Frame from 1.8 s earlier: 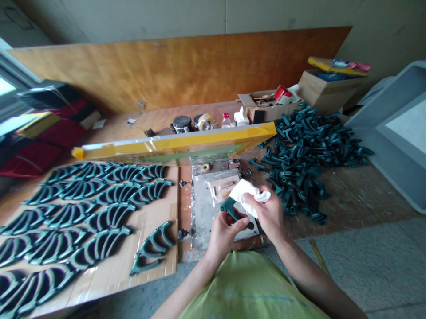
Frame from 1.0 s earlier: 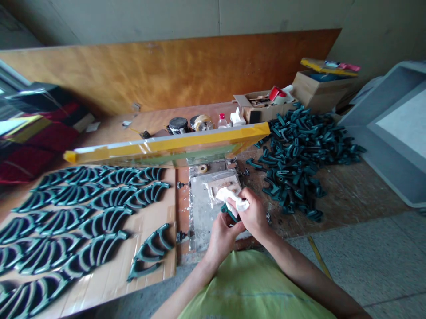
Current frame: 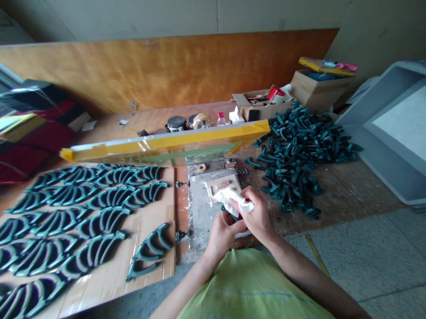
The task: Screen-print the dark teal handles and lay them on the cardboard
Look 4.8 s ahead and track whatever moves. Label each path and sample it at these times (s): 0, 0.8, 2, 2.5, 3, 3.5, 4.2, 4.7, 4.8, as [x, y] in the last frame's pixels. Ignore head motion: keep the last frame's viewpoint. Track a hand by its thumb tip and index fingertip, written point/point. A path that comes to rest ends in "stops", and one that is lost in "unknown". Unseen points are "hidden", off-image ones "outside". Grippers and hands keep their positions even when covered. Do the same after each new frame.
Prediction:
yellow-edged printing screen frame: [176, 147] [165, 162] [188, 148] [188, 148] [188, 148] [199, 191] [210, 210] stops
small wooden squeegee: hidden [208, 148] [208, 148] [208, 148] [208, 148] [208, 148] [219, 177] [216, 183] [214, 186]
dark teal handle: hidden hidden hidden [240, 181] [215, 188] hidden hidden hidden hidden
left hand: [250, 221]/[244, 219] [236, 212]/[228, 214] [235, 212]/[231, 210] [200, 219]/[199, 216] [168, 214]/[169, 209] [132, 195]/[155, 193] [181, 223]/[180, 214] stops
right hand: [235, 196]/[244, 202] [242, 155]/[244, 152] [286, 181]/[284, 177] [247, 179]/[245, 181] [215, 195]/[212, 184] unknown

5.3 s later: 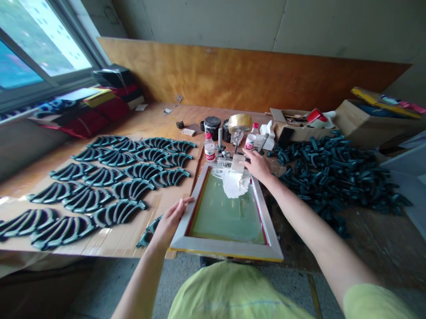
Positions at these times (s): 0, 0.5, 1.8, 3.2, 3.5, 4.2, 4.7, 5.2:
yellow-edged printing screen frame: [228, 209] [242, 153] [242, 153] [242, 153] [242, 153] [239, 151] [227, 211] [227, 210]
small wooden squeegee: [238, 163] hidden hidden hidden hidden hidden [238, 166] [235, 184]
dark teal handle: hidden [237, 193] [143, 248] [153, 202] [144, 201] stops
bunch of nested dark teal handles: [149, 232] [149, 232] [163, 228] [171, 199] [165, 197] [161, 201] stops
dark teal handle: hidden hidden hidden hidden [262, 193] [236, 194] hidden hidden
left hand: [184, 200]/[191, 197] [189, 162]/[195, 160] [146, 248]/[155, 258] [176, 209]/[170, 202] [173, 206]/[165, 200] [179, 148]/[193, 155] [198, 211]/[194, 201] [199, 211]/[197, 203]
right hand: [244, 163]/[244, 152] [243, 197]/[242, 192] [294, 205]/[283, 204] [289, 204]/[285, 203] [267, 200]/[263, 194] [230, 204]/[226, 193] [250, 176]/[247, 163] [241, 188]/[237, 189]

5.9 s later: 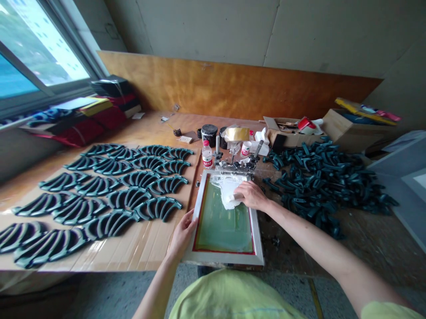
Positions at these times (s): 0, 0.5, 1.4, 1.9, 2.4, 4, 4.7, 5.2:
yellow-edged printing screen frame: [226, 217] [233, 178] [210, 153] [225, 155] [224, 215] [234, 158] [230, 155] [230, 155]
small wooden squeegee: [238, 194] [244, 167] stops
dark teal handle: hidden [237, 199] [210, 215] [178, 235] stops
dark teal handle: hidden hidden [283, 215] [236, 199] hidden [237, 199] [151, 247] [159, 242]
dark teal handle: hidden hidden [269, 209] [269, 209] hidden hidden [270, 211] [239, 199]
left hand: [198, 217]/[195, 210] [179, 163]/[193, 166] unknown
right hand: [237, 198]/[233, 196] [253, 187]/[253, 183] [285, 211]/[280, 212] [235, 204]/[232, 203] [244, 177]/[242, 166] [245, 199]/[245, 193] [267, 209]/[266, 207] [246, 203]/[239, 200]

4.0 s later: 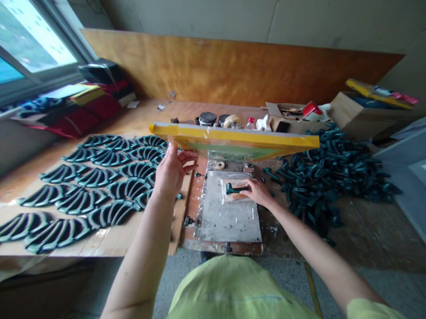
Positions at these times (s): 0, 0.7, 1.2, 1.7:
yellow-edged printing screen frame: [232, 146] [226, 143] [226, 143] [228, 190]
dark teal handle: [236, 189] [151, 235] [159, 230] hidden
dark teal handle: hidden [270, 201] [238, 189] hidden
left hand: [175, 142]/[186, 146] [156, 231]/[159, 240] unknown
right hand: [245, 189]/[244, 183] [266, 199]/[265, 197] [245, 193]/[239, 190] unknown

